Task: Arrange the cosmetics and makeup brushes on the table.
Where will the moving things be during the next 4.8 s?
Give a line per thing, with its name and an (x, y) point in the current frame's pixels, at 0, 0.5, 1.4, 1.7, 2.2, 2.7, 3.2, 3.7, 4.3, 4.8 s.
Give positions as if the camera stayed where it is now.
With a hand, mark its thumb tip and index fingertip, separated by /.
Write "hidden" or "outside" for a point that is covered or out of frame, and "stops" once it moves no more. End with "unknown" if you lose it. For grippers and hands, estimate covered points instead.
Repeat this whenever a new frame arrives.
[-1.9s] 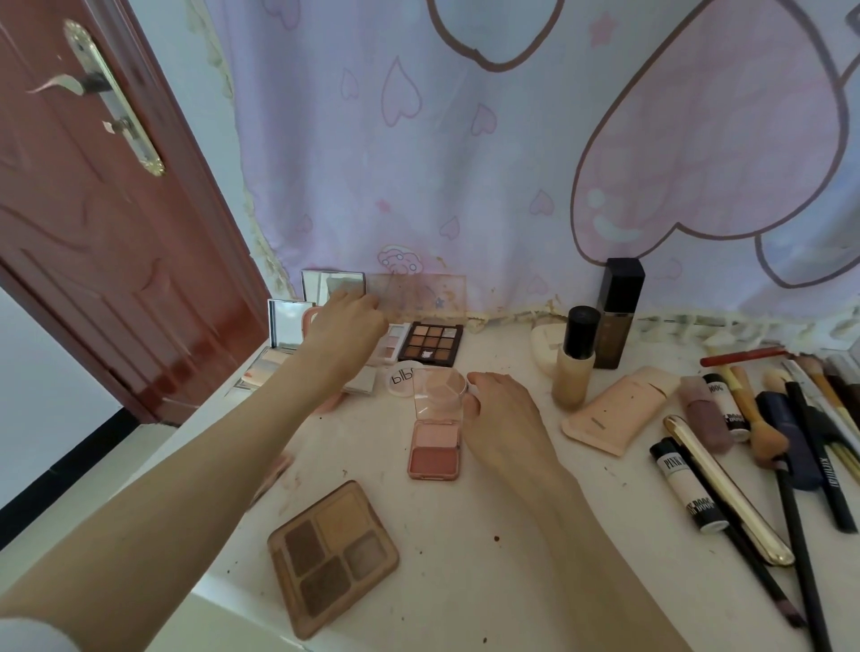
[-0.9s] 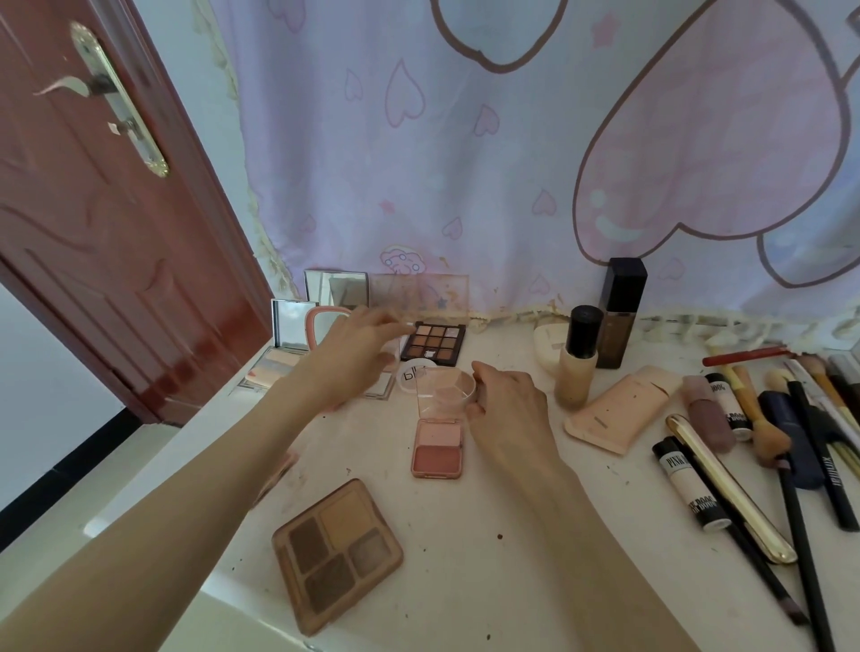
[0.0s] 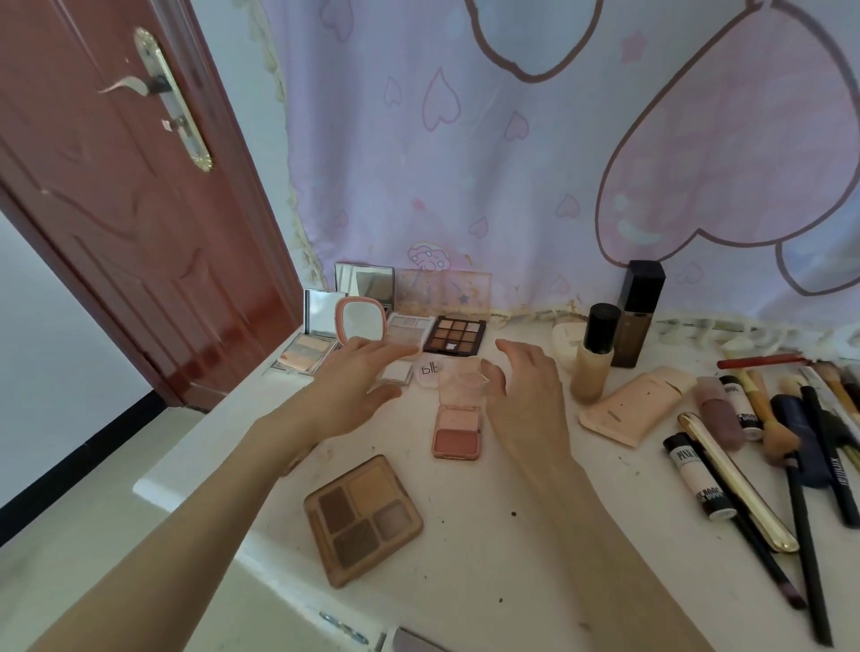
large four-pan contour palette: (363, 519) (360, 524) (342, 434) (357, 423) (370, 415) (358, 423) (316, 446) (172, 448) (236, 412) (247, 411)
small four-pan pink eyeshadow palette: (284, 447) (284, 447) (284, 447) (284, 447) (284, 447) (284, 447) (284, 447) (278, 449) (327, 439) (338, 434)
left hand: (406, 378)/(424, 333) (362, 535)/(355, 455) (358, 490)/(346, 378) (373, 480)/(367, 368) (391, 429)/(391, 374) (367, 440)/(380, 393) (292, 401)/(321, 385) (160, 333)/(197, 346) (246, 335)/(270, 340) (275, 332)/(296, 330)
right hand: (493, 360)/(497, 331) (365, 443)/(346, 432) (375, 399)/(341, 428) (382, 384)/(338, 404) (384, 405)/(363, 378) (363, 427)/(368, 406) (338, 465)/(341, 397) (290, 422)/(277, 407) (323, 452)/(327, 420) (333, 446)/(339, 388)

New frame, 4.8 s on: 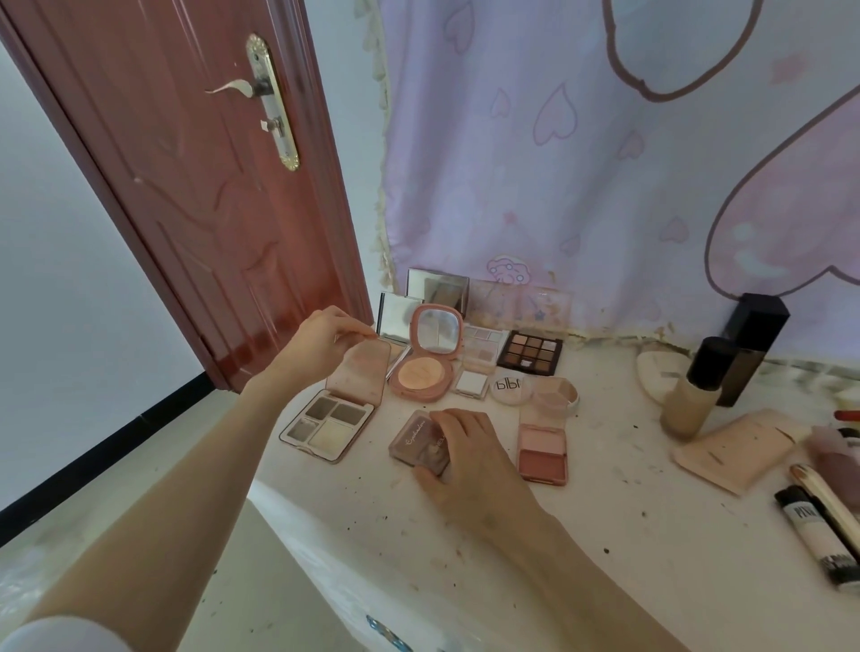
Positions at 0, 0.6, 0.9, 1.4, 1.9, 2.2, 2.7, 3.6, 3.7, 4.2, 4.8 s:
small four-pan pink eyeshadow palette: (419, 442) (430, 391) (479, 401) (470, 394) (453, 397) (446, 402) (434, 409) (397, 429) (395, 429) (389, 435) (383, 435)
left hand: (357, 333)/(377, 333) (394, 392)/(424, 359) (466, 430)/(470, 399) (481, 439)/(474, 347) (460, 379)/(475, 380) (451, 391)/(468, 390) (427, 388)/(438, 407) (401, 353)/(419, 369) (405, 352)/(420, 367) (407, 367)/(419, 358) (561, 476)/(495, 396)
right hand: (416, 453)/(423, 395) (438, 410)/(452, 379) (494, 361)/(455, 385) (494, 364)/(450, 360) (437, 426)/(459, 359) (429, 437)/(453, 368) (418, 450)/(448, 383) (432, 453)/(429, 409) (429, 459)/(425, 412) (424, 466)/(417, 421) (583, 434)/(565, 416)

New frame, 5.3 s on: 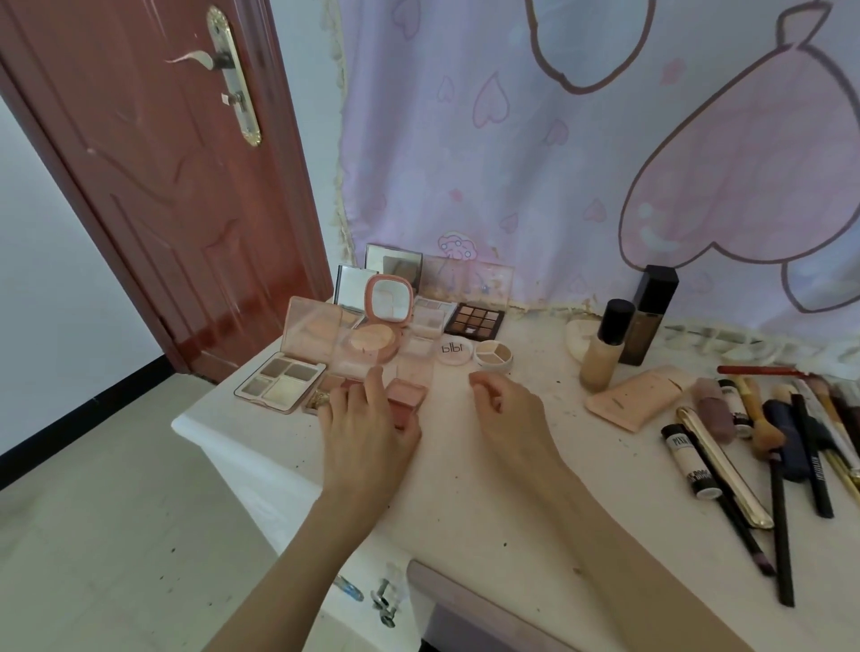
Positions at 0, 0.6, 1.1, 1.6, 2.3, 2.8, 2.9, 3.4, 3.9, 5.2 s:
pink two-pan blush compact: (406, 393) (391, 398) (390, 398) (393, 383) (397, 393) (379, 392) (377, 403) stops
round three-shade concealer pot: (492, 356) (476, 377) (437, 373) stops
beige foundation bottle with round black cap: (603, 352) (603, 352) (603, 352) (603, 352) (603, 352) (603, 352) (603, 352) (604, 347) (671, 324) (607, 361)
left hand: (412, 421)/(377, 377) (397, 427)/(364, 393) (396, 426)/(365, 394) (426, 436)/(425, 406) (450, 436)/(448, 435) (413, 444)/(408, 451) (442, 449)/(439, 446) (545, 389)/(555, 358) (587, 364)/(586, 325) (590, 288)/(589, 333)
right hand: (481, 383)/(468, 371) (466, 382)/(490, 330) (432, 382)/(455, 324) (473, 416)/(475, 389) (542, 462)/(535, 420) (511, 446)/(510, 403) (512, 450)/(508, 407) (584, 370)/(615, 353) (641, 336)/(653, 332) (587, 366)/(589, 367)

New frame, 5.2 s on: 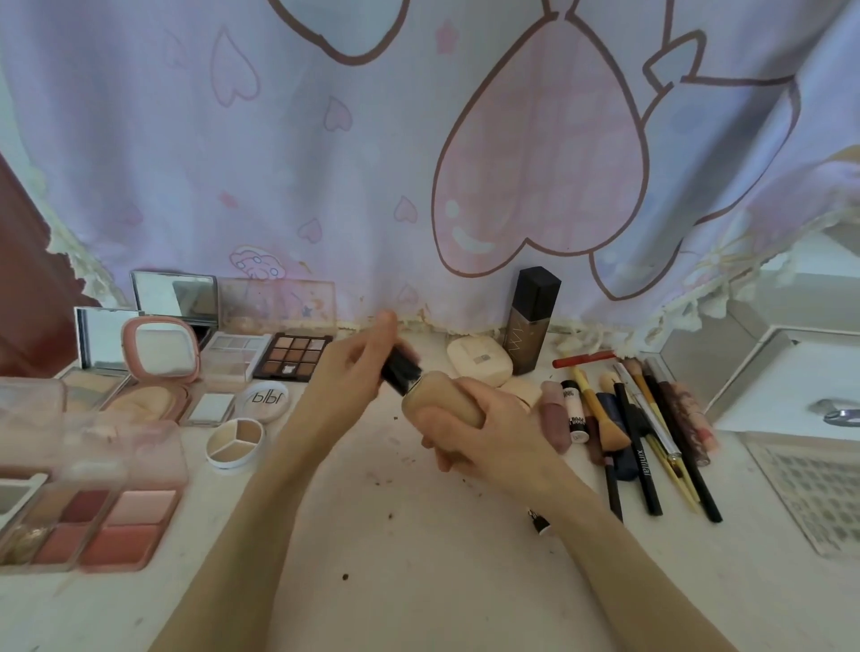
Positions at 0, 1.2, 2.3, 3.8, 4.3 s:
beige foundation bottle with round black cap: (433, 397) (433, 392) (417, 396) (414, 377) (390, 310)
left hand: (398, 311)/(414, 361) (401, 341)/(423, 316) (404, 347)/(421, 310) (367, 311)/(373, 293) (395, 396)/(368, 355)
right hand: (408, 411)/(417, 405) (431, 409)/(407, 396) (399, 421)/(409, 382) (403, 403)/(414, 362) (381, 331)/(386, 308)

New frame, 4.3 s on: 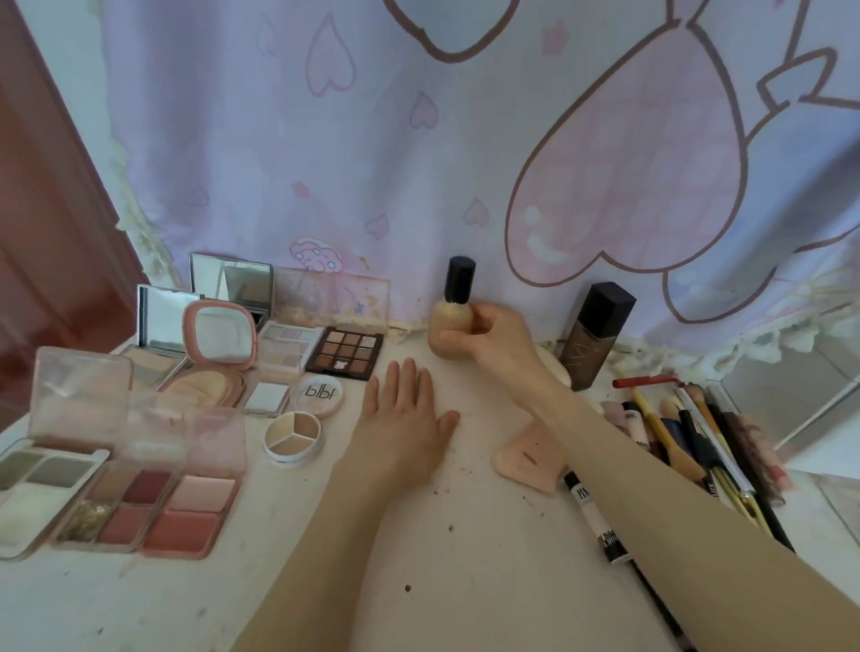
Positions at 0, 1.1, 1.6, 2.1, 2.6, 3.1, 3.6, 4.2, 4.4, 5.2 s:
beige foundation bottle with round black cap: (453, 315) (432, 315) stops
cream oval bottle: (554, 366) (515, 357) (535, 361) (604, 426) (629, 409) (602, 409) (596, 418) (600, 424) (588, 421) (513, 341)
shiny rose-gold bottle cap: hidden hidden (468, 340) (506, 395) (551, 362) (511, 368) (510, 372) (512, 378) (499, 370) (437, 358)
left hand: (448, 402)/(419, 357) (454, 384)/(450, 363) (481, 338)/(476, 292) (510, 376)/(513, 381) (539, 362)/(539, 325) (508, 345)/(501, 333) (504, 339)/(511, 330) (516, 363)/(524, 356) (506, 341)/(500, 355) (439, 358)/(435, 372)
right hand: (439, 334)/(445, 312) (501, 373)/(525, 344) (509, 350)/(512, 344) (573, 375)/(528, 409) (599, 372)/(567, 393) (556, 388)/(546, 376) (566, 391)/(535, 391) (566, 391)/(534, 397) (554, 414)/(530, 387) (492, 345)/(515, 326)

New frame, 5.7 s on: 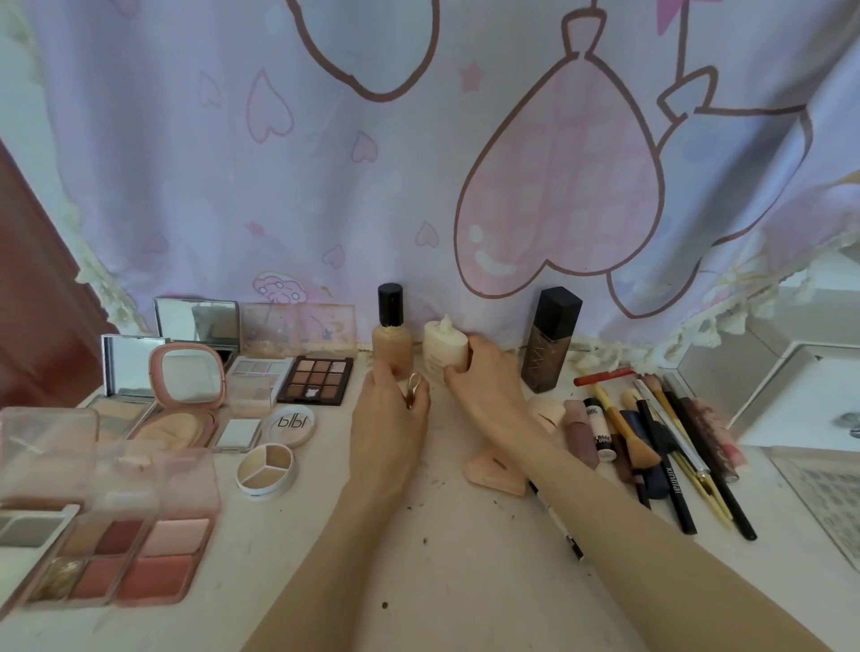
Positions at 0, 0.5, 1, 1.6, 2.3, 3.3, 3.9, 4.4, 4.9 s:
shiny rose-gold bottle cap: (414, 390) (430, 382) (433, 377) stops
brown square foundation bottle: (544, 359) (544, 359) (544, 359) (541, 358) (558, 474) (541, 490) (537, 492) (565, 435) (514, 347)
black square bottle cap: (556, 311) (556, 311) (556, 311) (550, 311) (495, 408) (506, 399) (495, 392) (447, 357) (477, 393)
left hand: (418, 373)/(398, 367) (439, 384)/(424, 371) (438, 394)/(440, 385) (472, 422)/(479, 393) (496, 385)/(513, 356) (502, 389)/(513, 358) (484, 377)/(504, 347) (445, 356)/(435, 325) (477, 407)/(470, 360)
right hand: (450, 364)/(456, 342) (456, 352)/(462, 330) (462, 362)/(467, 343) (530, 343)/(555, 351) (524, 422)/(509, 467) (500, 426)/(481, 444) (499, 413)/(496, 441) (528, 407)/(506, 404) (497, 344)/(500, 313)

